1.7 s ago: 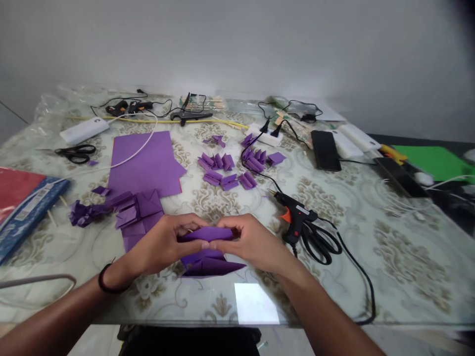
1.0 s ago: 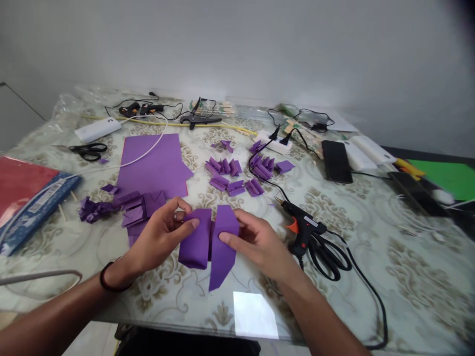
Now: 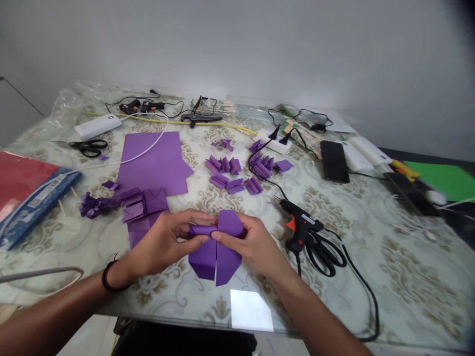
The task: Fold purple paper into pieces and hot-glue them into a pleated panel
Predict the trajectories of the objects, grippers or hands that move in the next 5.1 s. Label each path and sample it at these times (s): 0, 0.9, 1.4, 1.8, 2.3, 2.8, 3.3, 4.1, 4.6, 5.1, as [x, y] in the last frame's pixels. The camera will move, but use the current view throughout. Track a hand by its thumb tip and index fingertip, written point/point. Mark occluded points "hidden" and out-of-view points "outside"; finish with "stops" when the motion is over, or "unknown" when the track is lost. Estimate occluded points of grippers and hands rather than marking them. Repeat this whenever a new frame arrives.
folded purple paper piece: [215, 247] [205, 251] [203, 215] [214, 220] [213, 226] [208, 250] [202, 259] [205, 256] [201, 240] [198, 246]
left hand: [210, 238]/[215, 221] [207, 230]/[205, 237] [187, 203]/[180, 200] [198, 219]/[207, 210] [203, 230]/[209, 221] [207, 234]/[203, 214] [204, 237]/[211, 239] [211, 236]/[209, 245] [199, 212]/[196, 204] [204, 226]/[209, 227]
right hand: [208, 234]/[210, 225] [209, 233]/[211, 238] [217, 231]/[242, 185] [207, 232]/[230, 187] [224, 213]/[221, 207] [217, 226]/[209, 221] [215, 237]/[209, 233] [213, 227]/[215, 243] [222, 245]/[215, 239] [209, 250]/[218, 254]

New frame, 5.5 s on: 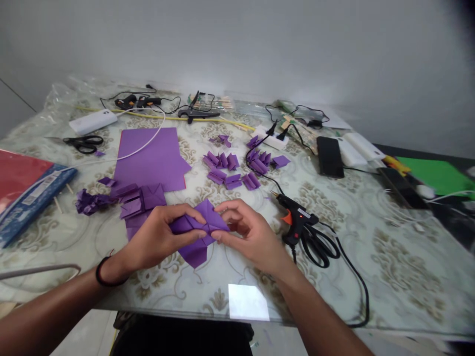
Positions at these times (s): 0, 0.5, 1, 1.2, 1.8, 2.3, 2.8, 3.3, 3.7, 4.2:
folded purple paper piece: [198, 231] [202, 231] [198, 235] [179, 255] [148, 236] [149, 233] [152, 230] [155, 229] [158, 225] [161, 222]
left hand: [206, 231]/[204, 226] [212, 234]/[197, 225] [203, 216]/[201, 217] [193, 236]/[195, 237] [138, 256]/[139, 226] [142, 241]/[149, 227] [140, 245]/[155, 228] [135, 249]/[157, 230] [131, 255]/[159, 228] [134, 246]/[162, 225]
right hand: [210, 233]/[212, 214] [210, 227]/[223, 240] [208, 229]/[213, 223] [189, 258]/[191, 237] [159, 227]/[163, 230] [157, 248]/[155, 226] [163, 233]/[153, 224] [163, 230]/[156, 219] [166, 226]/[157, 215] [170, 227]/[165, 214]

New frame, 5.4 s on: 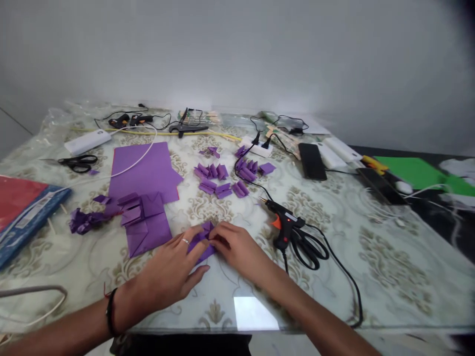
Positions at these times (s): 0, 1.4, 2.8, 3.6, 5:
black hot glue gun with orange trigger: [284, 221] [260, 237] [238, 243] [244, 244] [250, 234]
left hand: [203, 262]/[209, 243] [192, 248]/[204, 247] stops
right hand: [211, 239]/[206, 243] [235, 242]/[247, 250] [227, 247]/[234, 247] [232, 247]/[241, 249] [239, 237]/[251, 242]

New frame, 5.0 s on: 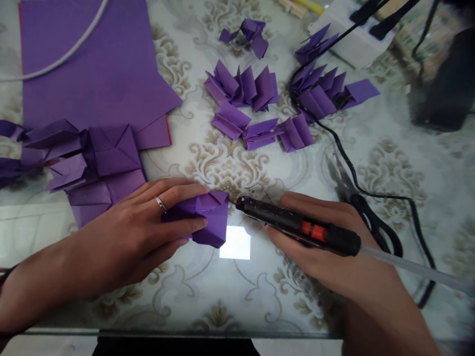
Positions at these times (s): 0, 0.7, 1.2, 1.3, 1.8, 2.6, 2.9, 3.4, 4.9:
black hot glue gun with orange trigger: [301, 226] [297, 227] [291, 232] [289, 234] [372, 232] [301, 192] [305, 191] stops
left hand: [183, 233]/[207, 230] [182, 232]/[208, 228] [181, 231]/[208, 227] [181, 231]/[208, 228] [182, 232]/[207, 228] [185, 237]/[209, 217] [184, 239]/[210, 222] stops
right hand: [269, 220]/[298, 241] [262, 220]/[284, 239] [261, 226]/[281, 249] [258, 229]/[280, 248] [287, 225]/[317, 240] [301, 220]/[278, 204] [243, 228]/[209, 215] [251, 215]/[222, 210] [255, 217]/[222, 206]

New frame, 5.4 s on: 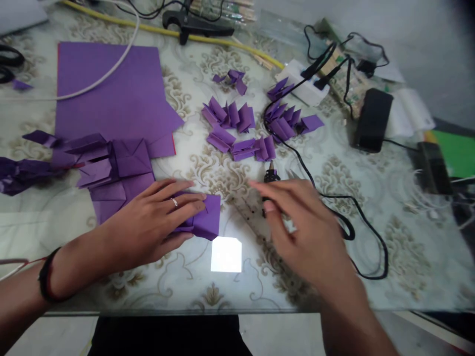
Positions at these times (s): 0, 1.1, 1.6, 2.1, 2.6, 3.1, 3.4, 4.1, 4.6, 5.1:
black hot glue gun with orange trigger: [273, 184] [300, 233] [251, 230] [246, 231] [246, 232] [250, 232] [253, 233] [261, 237] [264, 241] [265, 244]
left hand: [190, 228]/[205, 209] [183, 220]/[197, 222] [175, 218]/[198, 221] [176, 218]/[200, 221] stops
right hand: [269, 203]/[247, 185] [266, 230]/[269, 232] [233, 230]/[235, 236] [233, 232]/[237, 235] [230, 233]/[240, 235] [235, 231]/[244, 237] [238, 232]/[249, 238] [245, 234]/[255, 240] [246, 236]/[259, 245] [248, 242]/[260, 248]

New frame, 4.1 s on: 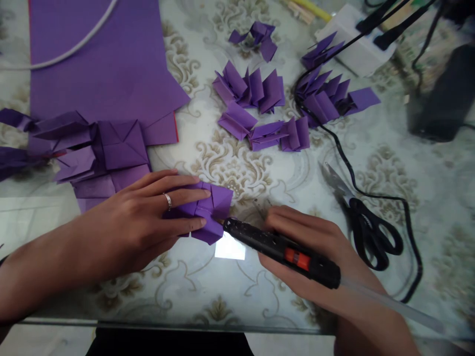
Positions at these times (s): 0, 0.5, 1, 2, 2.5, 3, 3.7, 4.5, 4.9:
black hot glue gun with orange trigger: [284, 252] [289, 259] [290, 262] [280, 217] [361, 174] [347, 177] stops
left hand: [182, 225]/[207, 227] [181, 224]/[206, 227] [180, 222]/[205, 226] [190, 233]/[203, 229] [201, 230]/[201, 223] [204, 215]/[214, 205] [200, 218]/[211, 217] [193, 235]/[209, 218] [189, 239]/[207, 220]
right hand: [262, 244]/[276, 255] [263, 248]/[281, 262] [265, 255]/[283, 266] [270, 245]/[262, 235] [346, 188]/[341, 197] [243, 250]/[211, 242] [233, 237]/[208, 221] [229, 234]/[208, 212] [236, 249]/[212, 222]

